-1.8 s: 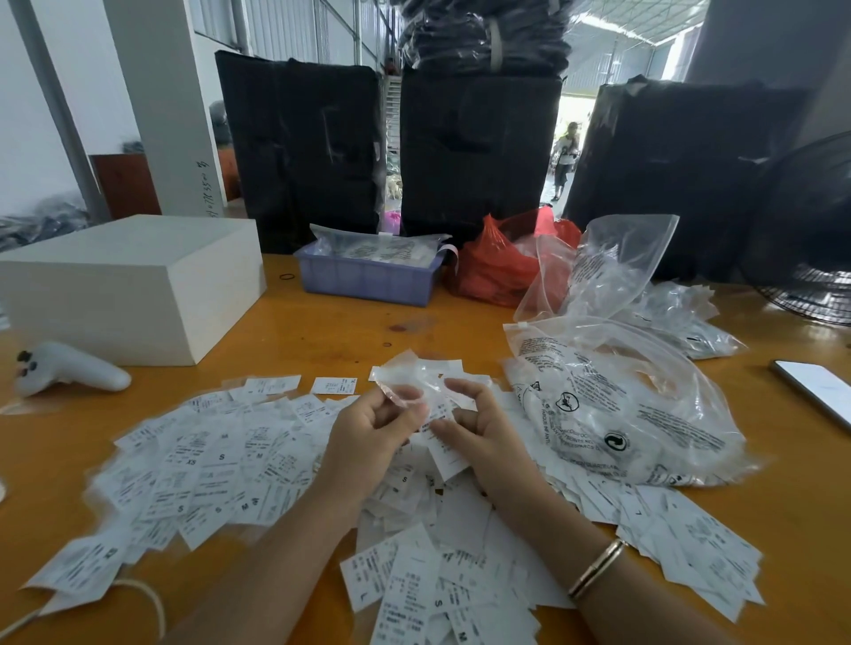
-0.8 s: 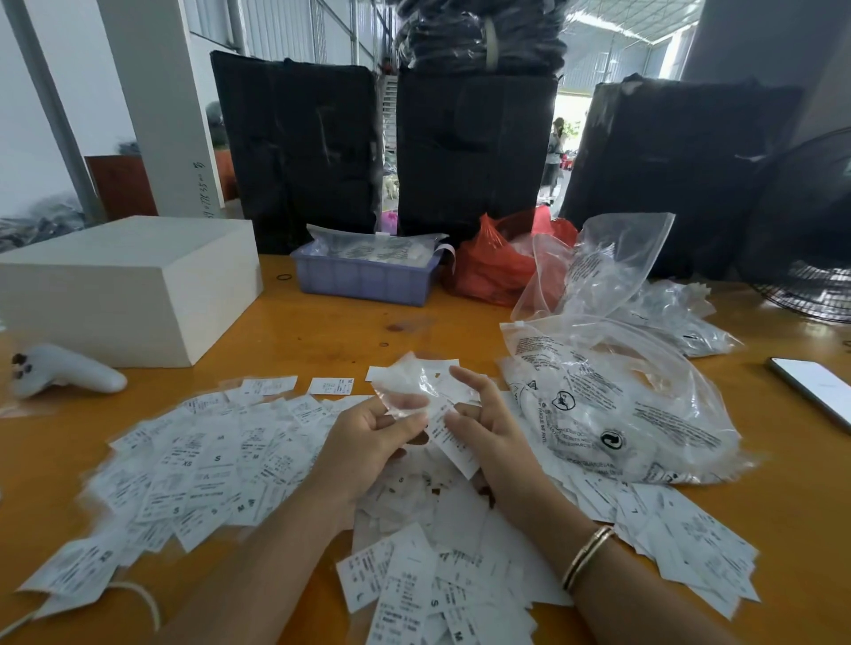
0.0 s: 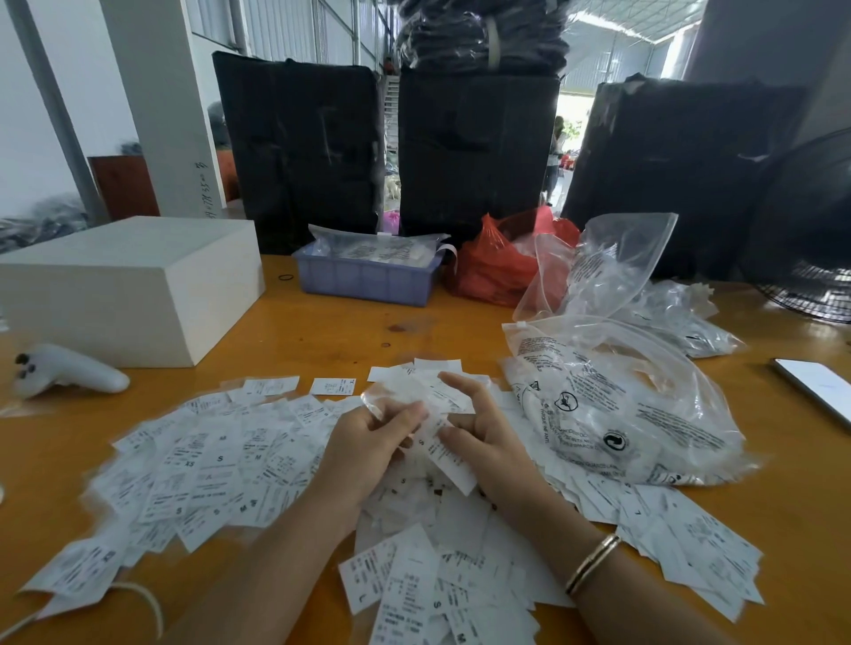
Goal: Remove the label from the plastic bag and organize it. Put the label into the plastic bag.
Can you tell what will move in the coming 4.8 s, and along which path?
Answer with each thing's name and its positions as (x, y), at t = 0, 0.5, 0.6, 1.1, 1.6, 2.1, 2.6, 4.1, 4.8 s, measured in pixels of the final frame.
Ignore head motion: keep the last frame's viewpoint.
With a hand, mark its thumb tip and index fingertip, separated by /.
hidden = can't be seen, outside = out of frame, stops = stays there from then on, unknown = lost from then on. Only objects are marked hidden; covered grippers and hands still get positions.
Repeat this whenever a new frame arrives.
white printed label: (445, 453) (452, 451) (447, 460) (442, 447) (437, 420) (436, 419) (433, 397) (289, 408) hidden
small clear plastic sleeve: (402, 399) (414, 399) (415, 402) (410, 398) (396, 392) (389, 401) (422, 381) (284, 404) hidden
left hand: (425, 399)/(429, 415) (436, 409)/(439, 413) (433, 413)/(439, 421) (426, 400)/(434, 421) (411, 389)/(422, 407) (410, 387)/(416, 393) (432, 398)/(436, 417) (310, 416)/(242, 369) (312, 431)/(315, 369)
right hand: (436, 429)/(433, 376) (440, 419)/(439, 371) (432, 424)/(433, 375) (434, 418)/(436, 376) (440, 412)/(450, 443) (437, 416)/(458, 449) (449, 405)/(458, 437) (472, 402)/(455, 403) (438, 449)/(425, 415)

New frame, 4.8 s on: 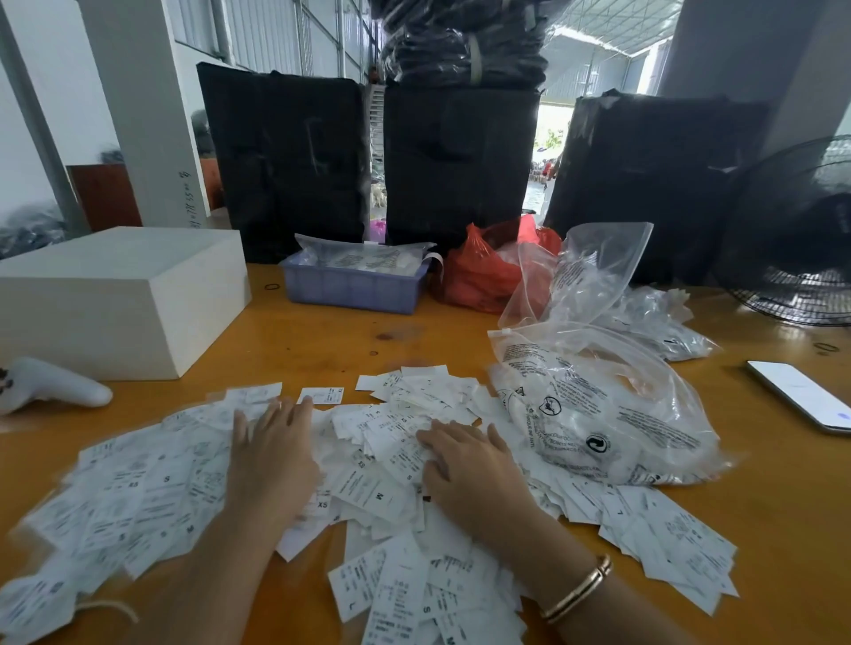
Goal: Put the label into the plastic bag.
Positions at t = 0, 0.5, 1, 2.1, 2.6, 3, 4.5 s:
small clear plastic sleeve: hidden hidden hidden (379, 401) (399, 407) (399, 399) (384, 406)
left hand: (301, 440)/(304, 378) (428, 463)/(435, 421) (440, 472)/(444, 424) (377, 407)/(375, 411) (385, 402)/(399, 408) (374, 398)/(388, 401) (383, 407)/(385, 411)
right hand: (427, 455)/(414, 422) (567, 328)/(544, 309) (566, 380)/(570, 390) (408, 473)/(403, 438) (436, 416)/(438, 445) (452, 410)/(453, 422) (409, 446)/(401, 437)

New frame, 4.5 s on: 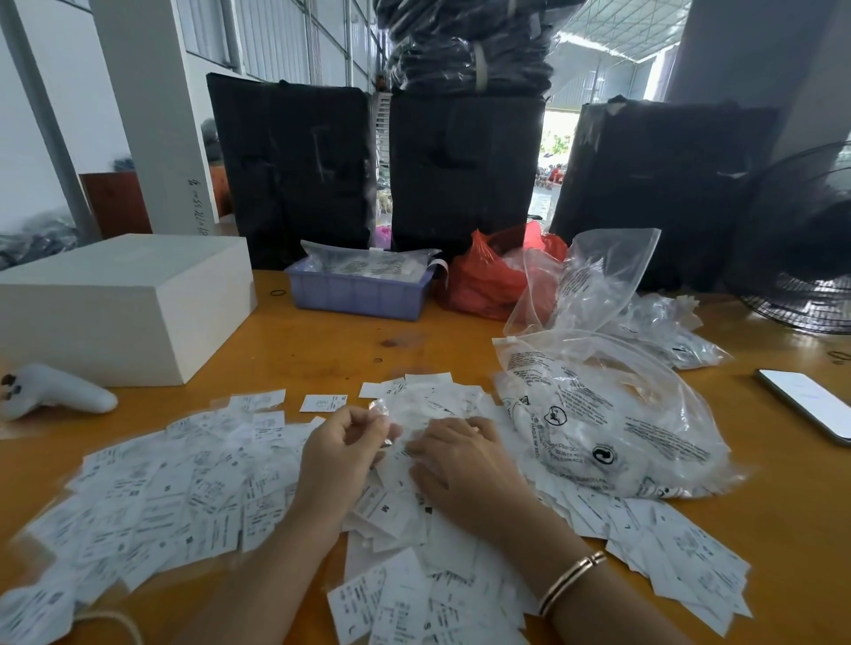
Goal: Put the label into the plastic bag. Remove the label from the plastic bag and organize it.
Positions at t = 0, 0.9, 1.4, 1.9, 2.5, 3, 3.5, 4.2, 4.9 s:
small clear plastic sleeve: (387, 415) (365, 420) (380, 418) (384, 419) (388, 416) (387, 413) (390, 421) (386, 431) (379, 422)
white printed label: hidden hidden (431, 418) (433, 405) (430, 413) (441, 405) (446, 417) (426, 447) (430, 420)
left hand: (385, 416)/(387, 420) (379, 419)/(372, 403) (384, 411)/(388, 408) (393, 415)/(392, 404) (399, 420)/(398, 404) (386, 411)/(395, 404) (405, 414)/(406, 405) (410, 423)/(411, 416) (398, 405)/(410, 417)
right hand: (411, 456)/(403, 446) (427, 460)/(396, 455) (447, 422)/(430, 411) (427, 415)/(421, 394) (422, 424)/(415, 429) (423, 407)/(413, 429) (415, 418)/(411, 436) (419, 440)/(440, 470) (427, 421)/(426, 458)

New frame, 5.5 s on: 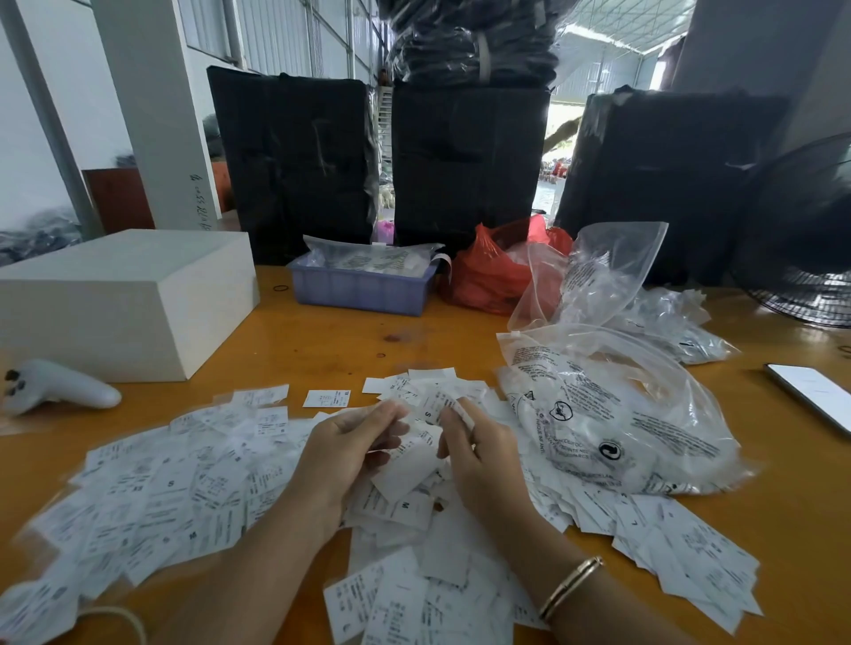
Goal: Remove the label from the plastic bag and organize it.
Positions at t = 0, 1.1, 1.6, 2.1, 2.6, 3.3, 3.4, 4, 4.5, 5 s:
small clear plastic sleeve: (391, 416) (396, 417) (397, 420) (331, 426) hidden hidden hidden hidden hidden hidden
white printed label: (443, 412) (398, 418) (397, 420) (332, 426) hidden hidden hidden hidden hidden hidden
small clear plastic sleeve: hidden hidden hidden hidden hidden hidden hidden (435, 421) (414, 434) (344, 399)
left hand: (394, 398)/(409, 407) (419, 415)/(410, 394) (428, 419)/(423, 424) (350, 417)/(310, 379) (425, 456)/(435, 438) (435, 462)/(445, 451) (436, 463)/(445, 452) (424, 426)/(442, 433) (409, 436)/(415, 444) (364, 396)/(354, 384)
right hand: (444, 409)/(447, 442) (431, 421)/(429, 433) (428, 416)/(430, 433) (518, 363)/(508, 355) (568, 378)/(573, 372) (586, 377)/(577, 358) (585, 375)/(578, 352) (447, 414)/(441, 388) (421, 433)/(417, 431) (418, 475)/(397, 451)

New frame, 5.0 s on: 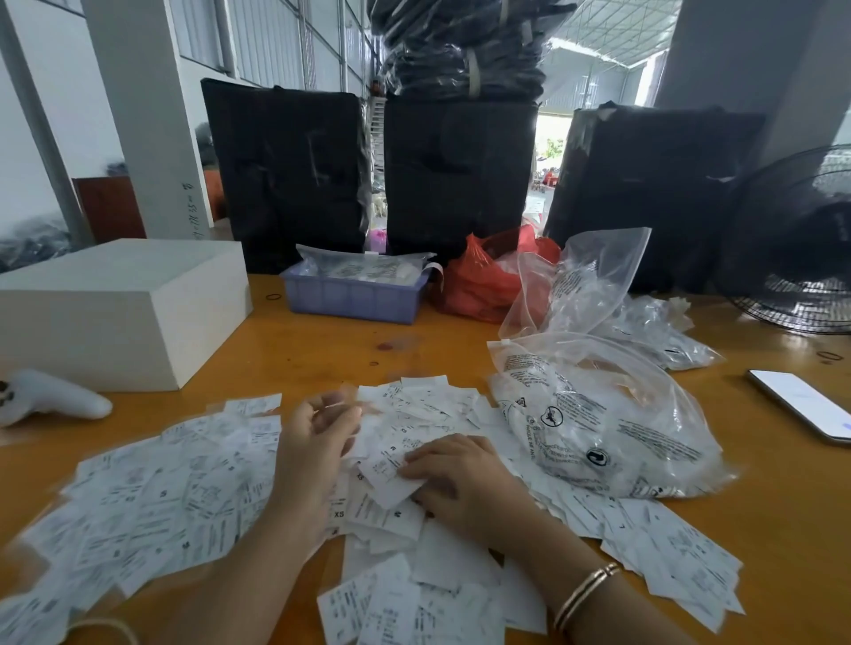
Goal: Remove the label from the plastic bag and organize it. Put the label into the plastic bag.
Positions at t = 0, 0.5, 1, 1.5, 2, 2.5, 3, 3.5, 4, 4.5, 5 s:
small clear plastic sleeve: (338, 407) (400, 424) (409, 435) (408, 434) (385, 417) (383, 418) (381, 420) (392, 429) (390, 428) (386, 424) (393, 425)
white printed label: (392, 476) (432, 441) (429, 447) (432, 444) (460, 417) (447, 427) (434, 437) (435, 444) (440, 431) (445, 419) (450, 424)
left hand: (357, 404)/(348, 392) (398, 415)/(408, 414) (410, 424)/(412, 423) (432, 450)/(419, 438) (393, 414)/(407, 419) (392, 416)/(404, 414) (398, 423)/(406, 414) (407, 428)/(413, 423) (408, 432)/(400, 425) (406, 435)/(409, 411) (411, 436)/(413, 413)
right hand: (410, 482)/(390, 458) (457, 426)/(437, 413) (435, 427)/(431, 441) (422, 437)/(428, 458) (455, 423)/(444, 421) (448, 432)/(432, 432) (438, 444)/(421, 438) (437, 443)/(423, 422) (444, 429)/(450, 413) (448, 423)/(454, 397) (461, 418)/(465, 389)

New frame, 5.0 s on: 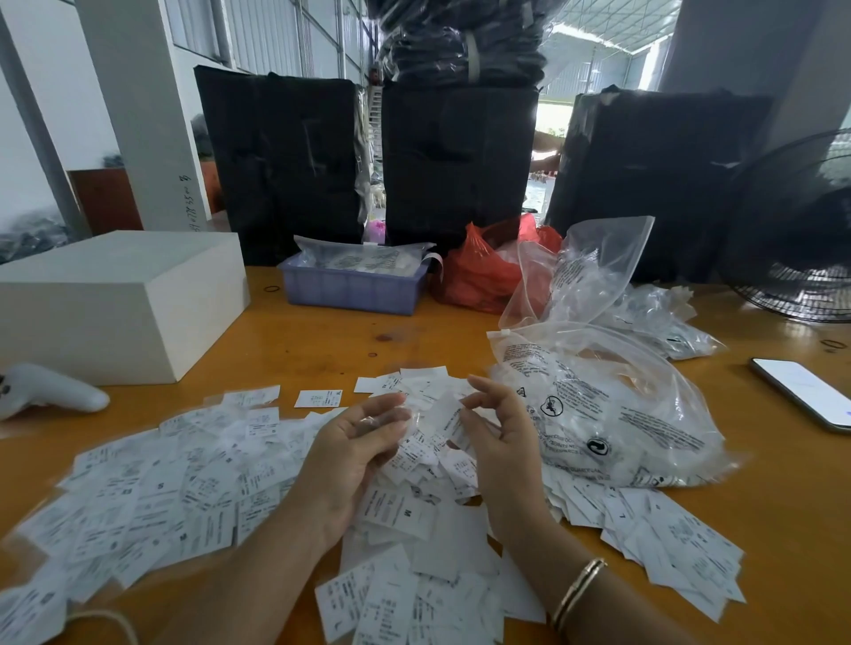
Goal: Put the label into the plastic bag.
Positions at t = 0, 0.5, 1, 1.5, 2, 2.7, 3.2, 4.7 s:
small clear plastic sleeve: (391, 416) (396, 421) (399, 423) (397, 423) (389, 417) (399, 440) (398, 435) (396, 429)
white printed label: (448, 415) (425, 434) (446, 416) (433, 431) (432, 428) (443, 428) (444, 422) (461, 413)
left hand: (409, 427)/(411, 403) (412, 419)/(410, 403) (412, 428)/(412, 407) (416, 425)/(416, 407) (405, 417)/(405, 397) (429, 446)/(421, 429) (419, 428)/(417, 430) (414, 416)/(422, 421)
right hand: (460, 409)/(463, 380) (436, 424)/(432, 397) (465, 408)/(461, 387) (443, 421)/(438, 399) (431, 417)/(435, 394) (441, 414)/(440, 412) (437, 423)/(440, 414) (448, 414)/(456, 405)

